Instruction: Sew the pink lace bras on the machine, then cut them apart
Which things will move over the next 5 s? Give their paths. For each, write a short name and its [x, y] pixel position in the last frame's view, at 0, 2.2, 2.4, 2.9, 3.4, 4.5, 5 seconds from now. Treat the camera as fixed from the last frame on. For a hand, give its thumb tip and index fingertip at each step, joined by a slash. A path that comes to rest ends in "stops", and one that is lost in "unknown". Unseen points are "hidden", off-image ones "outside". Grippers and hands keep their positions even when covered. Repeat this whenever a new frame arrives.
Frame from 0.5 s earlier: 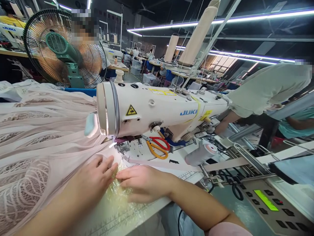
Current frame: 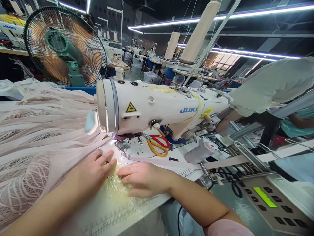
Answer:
pink lace bra: [42, 180] outside [31, 222] [41, 208] [45, 194] [48, 184] [49, 176]
right hand: [127, 197]/[122, 188] outside [118, 175]/[114, 177] [93, 201]/[98, 175] [97, 189]/[98, 163] [113, 192]/[112, 180] [114, 186]/[111, 177]

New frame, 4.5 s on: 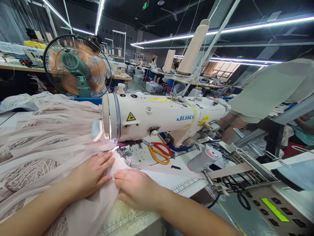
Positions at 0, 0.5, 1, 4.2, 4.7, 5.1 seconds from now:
pink lace bra: [56, 187] [58, 179] [62, 181] [29, 150] stops
pink lace bra: hidden hidden hidden outside outside [44, 200]
left hand: [110, 175]/[114, 160] [109, 171]/[113, 157] [107, 201]/[119, 182] outside unknown
right hand: [115, 198]/[114, 187] [116, 193]/[114, 183] [123, 181]/[122, 178] unknown

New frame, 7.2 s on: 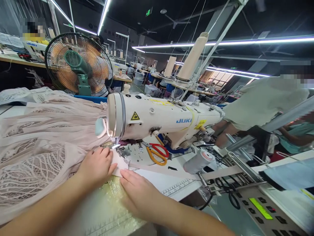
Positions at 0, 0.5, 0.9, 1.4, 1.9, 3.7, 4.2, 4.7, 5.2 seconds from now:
pink lace bra: [39, 170] [44, 170] [43, 172] [38, 173] [38, 175] hidden [87, 186] [48, 205] [54, 187]
right hand: [120, 201]/[118, 182] [115, 195]/[113, 176] [117, 192]/[115, 176] [120, 189]/[116, 181] [119, 189]/[116, 181] unknown

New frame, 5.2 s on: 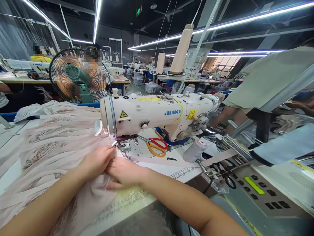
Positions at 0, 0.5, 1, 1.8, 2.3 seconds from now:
pink lace bra: [69, 180] [67, 181] [68, 171] [72, 168] [72, 163]
right hand: [106, 190]/[104, 171] [118, 190]/[116, 176] [121, 186]/[119, 178] [121, 184]/[119, 176] [121, 179]/[118, 167]

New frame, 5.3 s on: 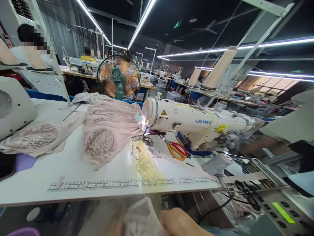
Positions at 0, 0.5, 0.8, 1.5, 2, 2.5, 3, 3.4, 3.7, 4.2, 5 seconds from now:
pink lace bra: [142, 220] [108, 164] [106, 146] [100, 148] [99, 145] [102, 142] [103, 140] [104, 138] [105, 135] [104, 136] [103, 133]
right hand: [163, 231]/[161, 229] [150, 170]/[149, 167] [143, 150]/[140, 149] [151, 174]/[147, 166] [148, 169]/[144, 161] [141, 163]/[139, 153] [153, 165]/[149, 163] stops

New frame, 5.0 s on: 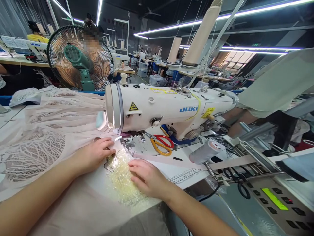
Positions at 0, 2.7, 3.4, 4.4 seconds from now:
pink lace bra: [47, 156] [62, 181] [64, 173] [67, 165]
left hand: [103, 152]/[115, 152] [115, 157]/[117, 157] [115, 158]/[119, 150] [118, 158]/[121, 157]
right hand: [132, 177]/[128, 174] [111, 174]/[110, 165] [123, 176]/[119, 168] [124, 173]/[119, 163]

